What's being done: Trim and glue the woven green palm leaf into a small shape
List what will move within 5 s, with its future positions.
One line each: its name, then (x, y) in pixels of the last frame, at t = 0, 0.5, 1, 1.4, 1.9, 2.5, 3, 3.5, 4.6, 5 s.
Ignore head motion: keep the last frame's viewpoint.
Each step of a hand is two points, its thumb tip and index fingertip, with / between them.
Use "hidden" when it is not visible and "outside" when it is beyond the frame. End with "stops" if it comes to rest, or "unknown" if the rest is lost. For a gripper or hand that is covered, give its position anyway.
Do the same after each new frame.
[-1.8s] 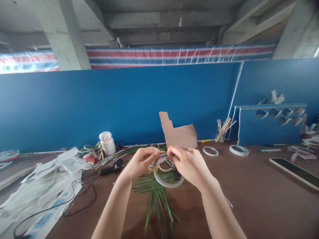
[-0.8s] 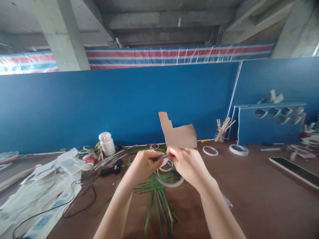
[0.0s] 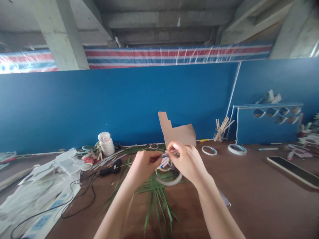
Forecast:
white double-sided tape roll: (168, 170) (155, 156) (146, 153) (142, 150) (145, 150) (148, 153) (155, 155) (156, 156) (145, 148) (155, 154)
small round patterned disc: (165, 161) (161, 156) (156, 155) (154, 154) (156, 154) (157, 155) (161, 155) (162, 156) (153, 156) (156, 156)
black-handled scissors: (174, 173) (174, 173) (173, 171) (173, 163) (178, 163) (173, 164) (173, 163) (174, 163) (178, 175) (178, 176)
left hand: (163, 160)/(166, 160) (156, 153)/(158, 149) (153, 153)/(157, 151) (149, 150)/(153, 149) (151, 150)/(155, 149) (155, 151)/(156, 155) (159, 152)/(160, 148) (159, 153)/(160, 148) (150, 149)/(150, 151) (156, 150)/(156, 148)
right hand: (171, 151)/(170, 153) (178, 165)/(178, 164) (179, 173)/(176, 170) (180, 164)/(180, 163) (192, 167)/(198, 170) (185, 168)/(188, 171) (185, 167)/(186, 171) (186, 167)/(187, 173) (183, 178)/(183, 175) (184, 179)/(184, 177)

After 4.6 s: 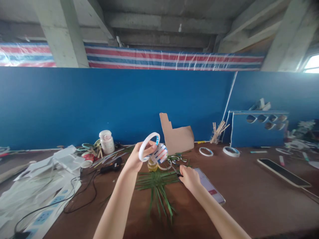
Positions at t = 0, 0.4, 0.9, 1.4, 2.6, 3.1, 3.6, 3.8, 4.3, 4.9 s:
white double-sided tape roll: (149, 147) (159, 153) (167, 158) (163, 156) (182, 160) stops
small round patterned disc: (159, 153) (162, 154) (160, 150) (153, 147) (155, 152) (155, 162) (154, 169) stops
left hand: (157, 146)/(156, 149) (162, 148)/(161, 147) (162, 150)/(163, 147) (155, 147)/(157, 145) (155, 145)/(155, 148) (153, 154)/(155, 158) (151, 167)/(156, 166) (151, 169)/(156, 166) (153, 170)/(154, 164) (153, 171)/(155, 163)
right hand: (182, 176)/(183, 174) (183, 178)/(183, 175) (177, 166)/(180, 166) (168, 144)/(175, 144) (180, 147)/(179, 146) (160, 160)/(165, 157) (159, 167)/(164, 165) (158, 168)/(164, 166) (156, 169)/(162, 171) (155, 170)/(161, 171)

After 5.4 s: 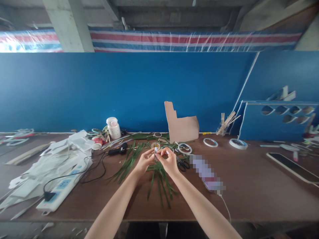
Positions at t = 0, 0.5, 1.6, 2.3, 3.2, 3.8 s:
right hand: (157, 154)/(162, 156) (158, 154)/(162, 157) (168, 148)/(170, 150) (165, 150)/(168, 151) (156, 156)/(161, 158) (157, 157)/(160, 159)

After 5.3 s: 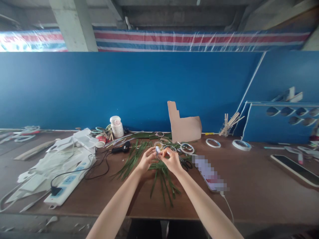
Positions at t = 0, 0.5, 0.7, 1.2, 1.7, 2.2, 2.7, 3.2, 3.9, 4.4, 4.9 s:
left hand: (156, 153)/(157, 148) (159, 157)/(162, 151) (159, 157)/(162, 152) (158, 157)/(162, 152) (159, 158)/(162, 153) (157, 154)/(160, 150) (155, 153)/(159, 149) (157, 155)/(160, 151) stops
right hand: (160, 155)/(163, 158) (163, 151)/(168, 153) (164, 151)/(168, 153) (163, 151)/(167, 153) (163, 151)/(166, 152) (165, 149)/(166, 151) (179, 144)/(180, 146) (172, 146)/(174, 148) (164, 151)/(167, 153) stops

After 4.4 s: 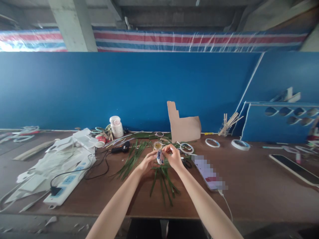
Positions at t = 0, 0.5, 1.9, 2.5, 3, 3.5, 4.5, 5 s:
right hand: (164, 150)/(165, 152) (163, 150)/(166, 152) (164, 150)/(164, 152) (165, 149)/(166, 150) (173, 145)/(174, 146) (175, 146)/(176, 146) (178, 147)/(179, 147) (163, 152)/(166, 152)

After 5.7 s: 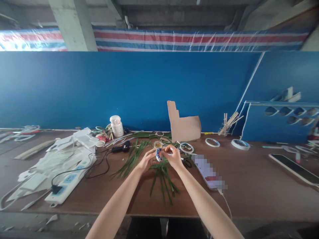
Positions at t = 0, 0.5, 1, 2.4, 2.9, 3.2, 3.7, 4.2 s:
right hand: (163, 152)/(166, 152) (163, 151)/(165, 152) (164, 151)/(164, 152) (179, 146)/(179, 147) (177, 148)/(177, 147) (166, 149)/(168, 150) (164, 152)/(167, 152) (164, 152)/(168, 152)

